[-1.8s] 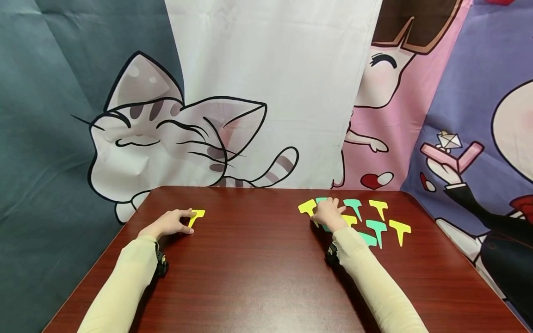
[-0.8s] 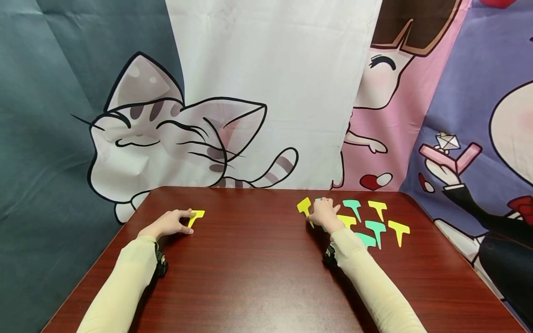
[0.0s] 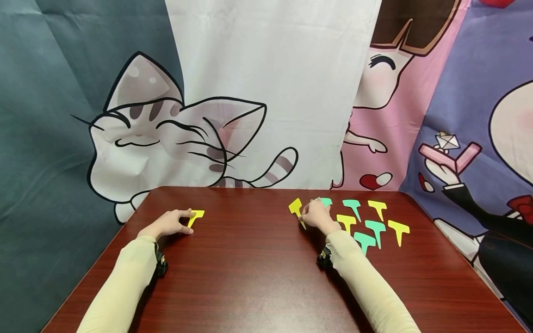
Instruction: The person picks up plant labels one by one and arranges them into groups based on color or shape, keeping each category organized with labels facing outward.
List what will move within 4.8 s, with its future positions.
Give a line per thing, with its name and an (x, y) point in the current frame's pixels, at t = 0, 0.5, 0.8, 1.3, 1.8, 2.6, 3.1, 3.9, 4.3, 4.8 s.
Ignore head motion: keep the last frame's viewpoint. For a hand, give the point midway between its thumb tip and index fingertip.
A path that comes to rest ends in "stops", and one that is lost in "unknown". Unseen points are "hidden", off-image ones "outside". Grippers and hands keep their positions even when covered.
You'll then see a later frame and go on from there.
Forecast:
yellow T-shaped plant label: (296, 208) (287, 208) (281, 207) (271, 208) (260, 210) (241, 213) (230, 213) (226, 215) (223, 215) (219, 215)
right hand: (301, 221) (293, 221) (286, 221) (275, 221) (263, 222) (243, 226) (232, 226) (227, 228) (221, 228) (216, 229)

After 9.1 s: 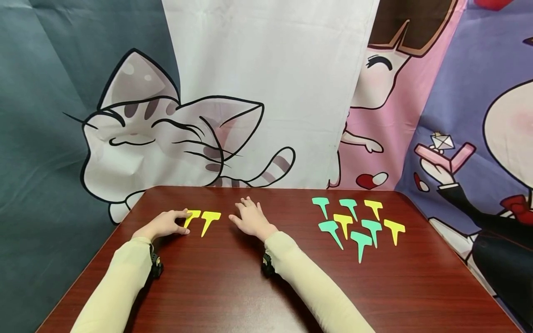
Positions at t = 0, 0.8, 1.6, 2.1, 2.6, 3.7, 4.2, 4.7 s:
right hand: (231, 210) (255, 210) (280, 210) (294, 212) (308, 215) (338, 221) (346, 230) (347, 232)

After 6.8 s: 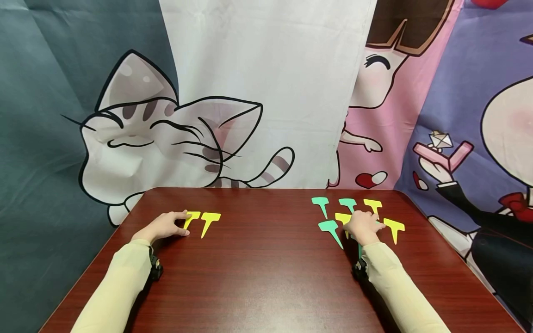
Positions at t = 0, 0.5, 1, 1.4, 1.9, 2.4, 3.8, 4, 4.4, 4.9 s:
right hand: (352, 226) (350, 228) (349, 230) (350, 229) (350, 230) (351, 229) (364, 226) stops

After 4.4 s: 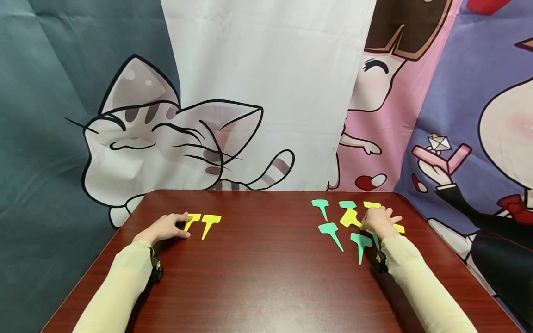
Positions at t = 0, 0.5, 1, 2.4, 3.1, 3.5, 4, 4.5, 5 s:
yellow T-shaped plant label: (350, 218) (351, 216) (341, 213) (303, 209) (285, 212) (272, 213) (258, 216) (251, 216) (245, 217)
right hand: (366, 230) (363, 229) (351, 225) (310, 221) (291, 223) (279, 225) (268, 226) (259, 227) (252, 227)

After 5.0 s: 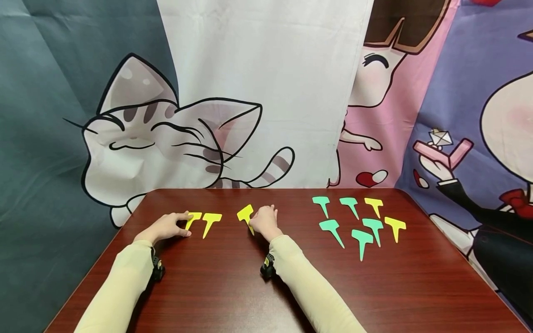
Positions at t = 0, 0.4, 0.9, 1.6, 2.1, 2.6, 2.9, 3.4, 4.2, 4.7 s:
yellow T-shaped plant label: (246, 215) (243, 214) (240, 215) (235, 217) (232, 217) stops
right hand: (253, 225) (248, 223) (243, 226) (237, 229) (234, 229) (233, 229) (233, 228) (233, 229) (236, 216) (241, 217)

